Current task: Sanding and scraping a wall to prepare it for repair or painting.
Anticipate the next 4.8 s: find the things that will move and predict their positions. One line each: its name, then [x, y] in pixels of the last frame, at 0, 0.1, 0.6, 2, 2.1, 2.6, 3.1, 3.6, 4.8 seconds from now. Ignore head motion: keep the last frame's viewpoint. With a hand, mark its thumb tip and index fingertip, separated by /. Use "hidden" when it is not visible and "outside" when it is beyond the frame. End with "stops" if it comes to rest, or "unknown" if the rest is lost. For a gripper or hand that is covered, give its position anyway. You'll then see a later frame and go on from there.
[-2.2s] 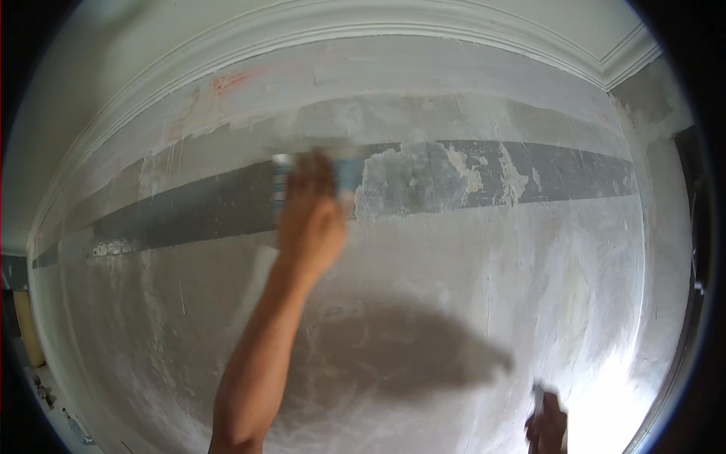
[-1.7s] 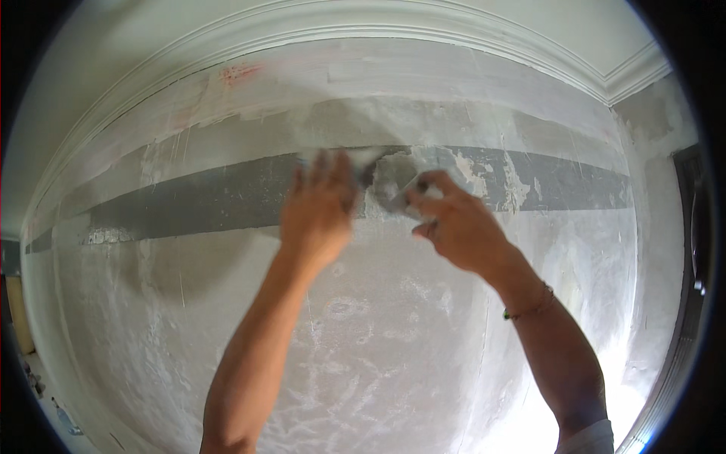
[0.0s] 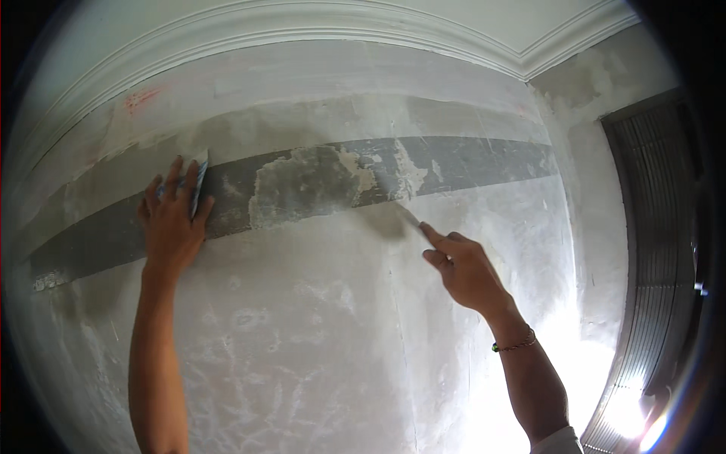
folded sandpaper sheet: [188, 182] [187, 182] [186, 185] [233, 180] [236, 180] [149, 194] [181, 183] [181, 191] [183, 193]
metal putty knife with wooden handle: [417, 224] [411, 235] [398, 250] [420, 246] [424, 249] [417, 254] [410, 259] [339, 244] [292, 220]
right hand: [426, 255]/[424, 228] [418, 268]/[414, 235] [399, 276]/[399, 242] [426, 268]/[425, 238] [427, 267]/[425, 238] [422, 273]/[419, 241] [410, 279]/[411, 244] [338, 273]/[338, 230] [293, 245]/[300, 211]

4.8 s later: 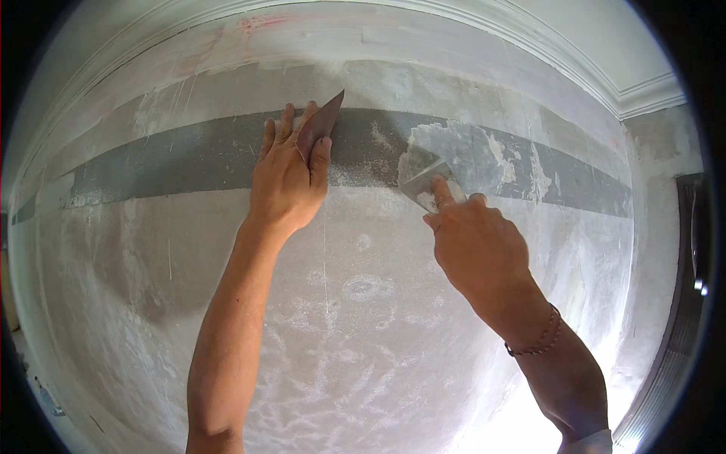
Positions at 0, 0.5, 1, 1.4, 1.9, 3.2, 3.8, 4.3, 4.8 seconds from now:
right hand: [435, 216]/[444, 184] [434, 213]/[443, 180] [438, 209]/[448, 175] [439, 214]/[446, 176] [438, 207]/[446, 171] [439, 204]/[447, 170] [438, 204]/[446, 170] [437, 208]/[447, 176] [437, 198]/[447, 168]

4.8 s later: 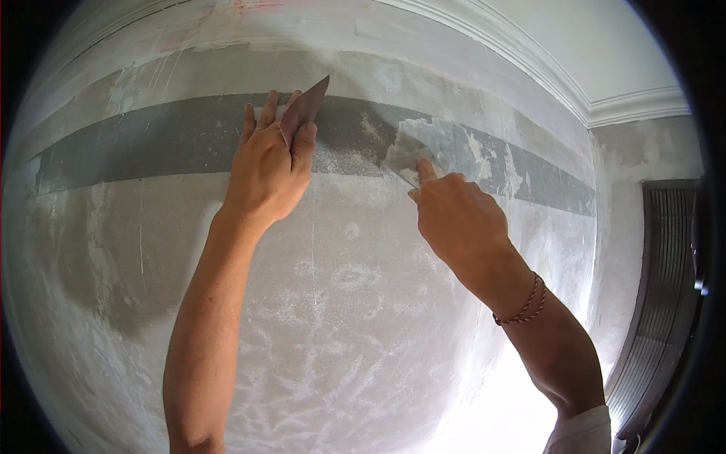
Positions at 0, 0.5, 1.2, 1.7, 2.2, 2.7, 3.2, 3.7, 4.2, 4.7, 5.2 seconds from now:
folded sandpaper sheet: [300, 110] [298, 110] [300, 111] [302, 116] [299, 120] [298, 99] [323, 117] [335, 127] [366, 173] [353, 125] [342, 116]
metal putty knife with wooden handle: [420, 173] [423, 173] [420, 169] [414, 160] [531, 375] [504, 416] [497, 408] [505, 410] [502, 411] stops
right hand: [421, 191]/[430, 164] [426, 194]/[435, 167] [421, 187]/[431, 159] [415, 180]/[426, 158] [529, 384]/[518, 383] [497, 425]/[493, 435] [489, 420]/[486, 429] [495, 420]/[490, 429] [491, 426]/[488, 434] [505, 426]/[488, 426] [488, 434]/[497, 408]

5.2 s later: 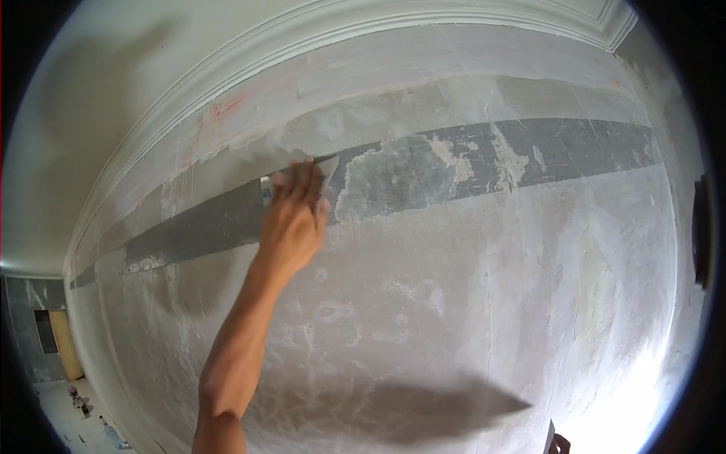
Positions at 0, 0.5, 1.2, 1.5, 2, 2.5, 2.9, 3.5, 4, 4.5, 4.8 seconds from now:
folded sandpaper sheet: [303, 182] [312, 191] [238, 211] [250, 210] [249, 194] stops
metal putty knife with wooden handle: [550, 439] [509, 320] [359, 217] [355, 224] [332, 203] [321, 189] [319, 195] [319, 206] [314, 210] [327, 206] [325, 194]
left hand: [329, 219]/[328, 186] [328, 213]/[333, 176] [254, 219]/[246, 191] [257, 218]/[250, 189] [260, 200]/[253, 178] [260, 199]/[251, 177] [258, 201]/[250, 178] stops
right hand: outside/[548, 436] [519, 358]/[502, 330] [393, 246]/[360, 228] [386, 252]/[356, 232] [353, 224]/[344, 207] [349, 205]/[330, 192] [348, 208]/[332, 194] [335, 233]/[330, 211] [341, 230]/[319, 208] [349, 219]/[331, 204] [348, 216]/[339, 196]

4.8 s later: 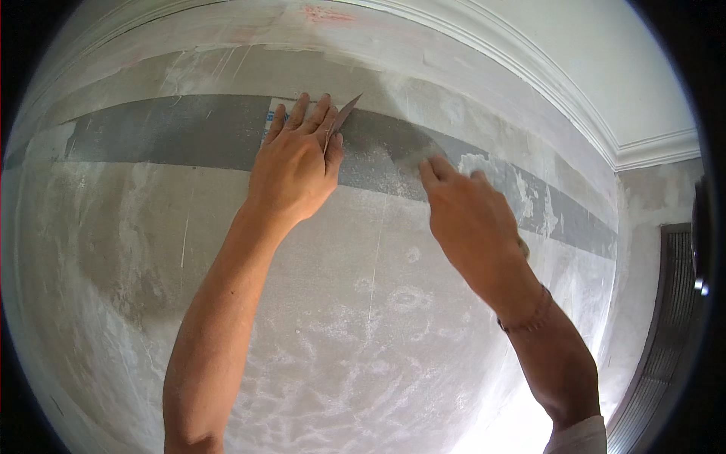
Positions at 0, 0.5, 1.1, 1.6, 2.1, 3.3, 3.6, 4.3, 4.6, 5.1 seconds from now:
folded sandpaper sheet: [319, 120] [321, 119] [319, 119] [331, 119] [337, 120] [336, 119] [334, 116] [329, 119] [336, 121] [344, 120]
metal putty knife with wooden handle: [427, 166] [426, 159] [430, 173] [427, 170] [425, 172] [435, 185] [428, 171] [422, 171] [418, 168] [407, 124]
left hand: [332, 135]/[328, 105] [333, 133]/[331, 105] [335, 130]/[329, 105] [340, 130]/[333, 105] [344, 131]/[338, 104] [338, 131]/[334, 106] [340, 131]/[334, 106] [338, 130]/[332, 101] [343, 136]/[335, 111] [350, 136]/[345, 99]
right hand: [450, 200]/[436, 175] [453, 199]/[436, 170] [443, 200]/[435, 174] [446, 207]/[439, 177] [445, 204]/[436, 175] [450, 222]/[442, 192] [452, 217]/[441, 186] [443, 197]/[433, 175] [437, 195]/[431, 180] [444, 149]/[431, 136]

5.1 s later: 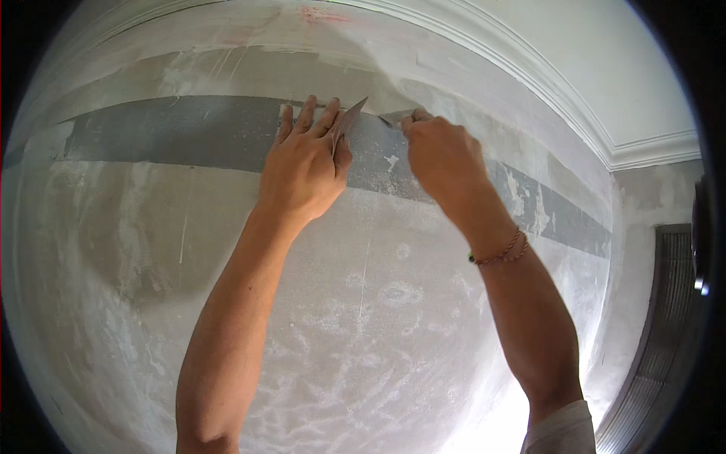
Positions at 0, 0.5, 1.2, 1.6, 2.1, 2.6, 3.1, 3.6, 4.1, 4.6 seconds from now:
folded sandpaper sheet: [335, 123] [405, 148] [403, 159] [277, 133] [298, 120] [384, 152] [372, 114] [391, 169] [288, 125] [296, 122]
metal putty knife with wooden handle: [395, 126] [543, 271] [527, 212] [508, 205] [515, 206] [516, 209] [510, 208] [517, 211] [512, 210] [518, 212]
left hand: [340, 138]/[336, 103] [430, 163]/[415, 123] [406, 172]/[399, 131] [315, 147]/[296, 107] [326, 148]/[319, 107] [409, 178]/[397, 131] [407, 150]/[407, 116] [402, 184]/[409, 151] [324, 145]/[325, 105] [318, 164]/[324, 124]
right hand: [430, 149]/[418, 137] [540, 279]/[545, 260] [523, 205]/[504, 206] [505, 196]/[481, 203] [508, 202]/[484, 214] [510, 204]/[486, 212] [502, 207]/[484, 199] [509, 207]/[488, 212] [506, 209]/[492, 189] [508, 211]/[494, 192]

